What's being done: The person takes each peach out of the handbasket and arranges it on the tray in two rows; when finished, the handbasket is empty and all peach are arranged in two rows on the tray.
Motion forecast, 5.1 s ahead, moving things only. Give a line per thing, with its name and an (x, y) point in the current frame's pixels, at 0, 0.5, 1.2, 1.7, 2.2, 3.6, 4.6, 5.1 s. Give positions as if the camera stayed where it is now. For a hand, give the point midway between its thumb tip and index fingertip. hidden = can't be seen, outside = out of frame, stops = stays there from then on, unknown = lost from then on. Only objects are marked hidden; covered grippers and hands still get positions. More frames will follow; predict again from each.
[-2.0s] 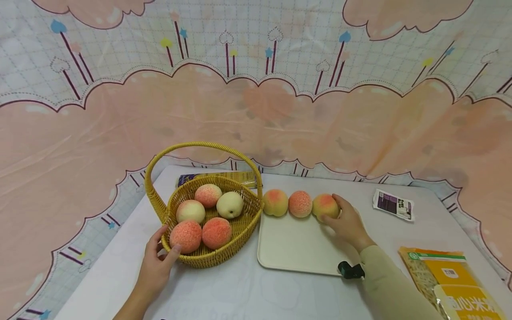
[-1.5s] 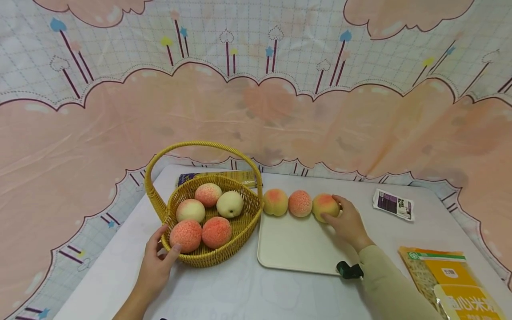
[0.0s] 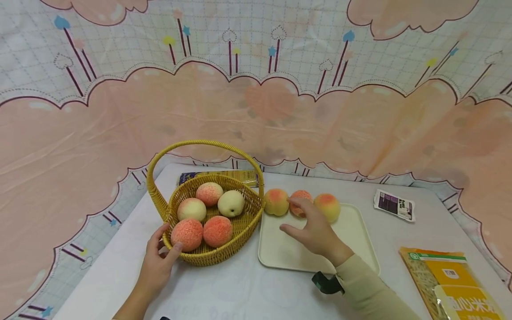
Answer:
red-pink peach: (218, 231) (218, 231) (216, 231) (215, 231) (215, 232) (227, 217) (247, 217) (258, 217)
right hand: (279, 213) (239, 220) (211, 224) (208, 226) (206, 228) (220, 212) (241, 213) (255, 215)

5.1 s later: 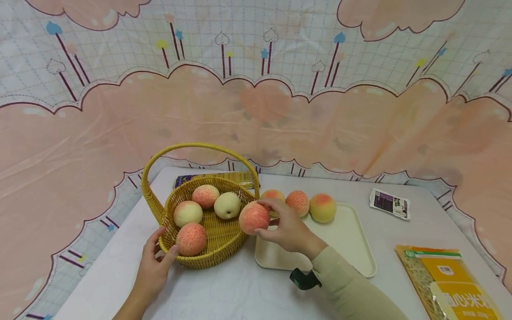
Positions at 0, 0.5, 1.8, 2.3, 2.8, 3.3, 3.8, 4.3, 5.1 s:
red-pink peach: (254, 219) (288, 217) (351, 210) stops
right hand: (251, 216) (284, 216) (348, 206) stops

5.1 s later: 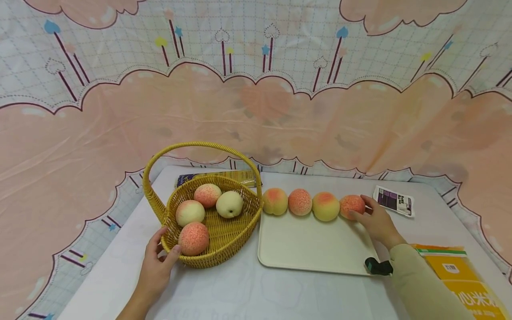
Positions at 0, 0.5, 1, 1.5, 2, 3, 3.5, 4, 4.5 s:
right hand: (349, 203) (352, 196) (338, 192) (303, 202) (259, 210) (210, 223) (199, 228) (191, 231) (188, 234)

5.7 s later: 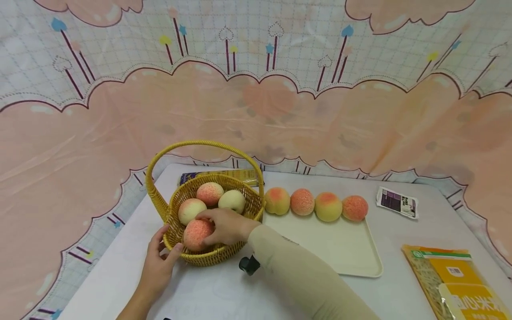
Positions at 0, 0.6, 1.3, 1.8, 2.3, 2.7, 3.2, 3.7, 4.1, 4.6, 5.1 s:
speckled pink peach: (198, 235) (217, 220) (242, 219) (263, 223) (277, 233) (277, 242) (274, 247) stops
right hand: (193, 230) (211, 217) (240, 215) (261, 220) (274, 230) (273, 238) (270, 242) stops

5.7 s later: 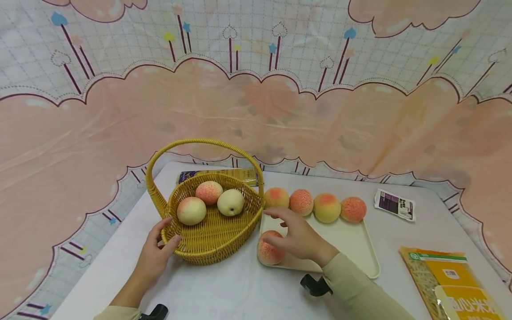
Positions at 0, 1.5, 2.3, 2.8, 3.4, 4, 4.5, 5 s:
pale cream peach with pink blush: (230, 203) (229, 206) (227, 209) (226, 213) (224, 216) (225, 212) (226, 210) (241, 210)
right hand: (259, 224) (220, 201) (222, 201) (220, 209) (216, 213) (218, 209) (221, 207) (234, 207)

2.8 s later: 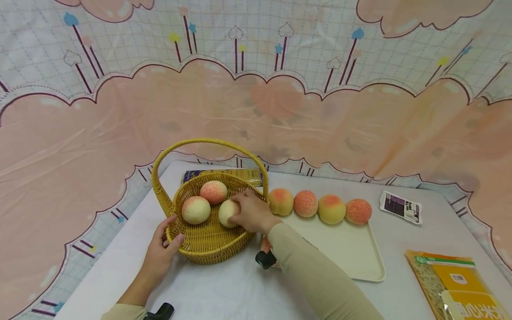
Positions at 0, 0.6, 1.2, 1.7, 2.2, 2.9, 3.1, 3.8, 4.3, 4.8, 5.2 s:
pale cream peach with pink blush: (230, 213) (229, 216) (229, 212) (231, 211) (245, 211) (292, 217) (302, 222) (306, 237) (305, 248) stops
right hand: (224, 210) (220, 213) (223, 209) (225, 207) (239, 208) (285, 215) (294, 220) (299, 233) (298, 244) stops

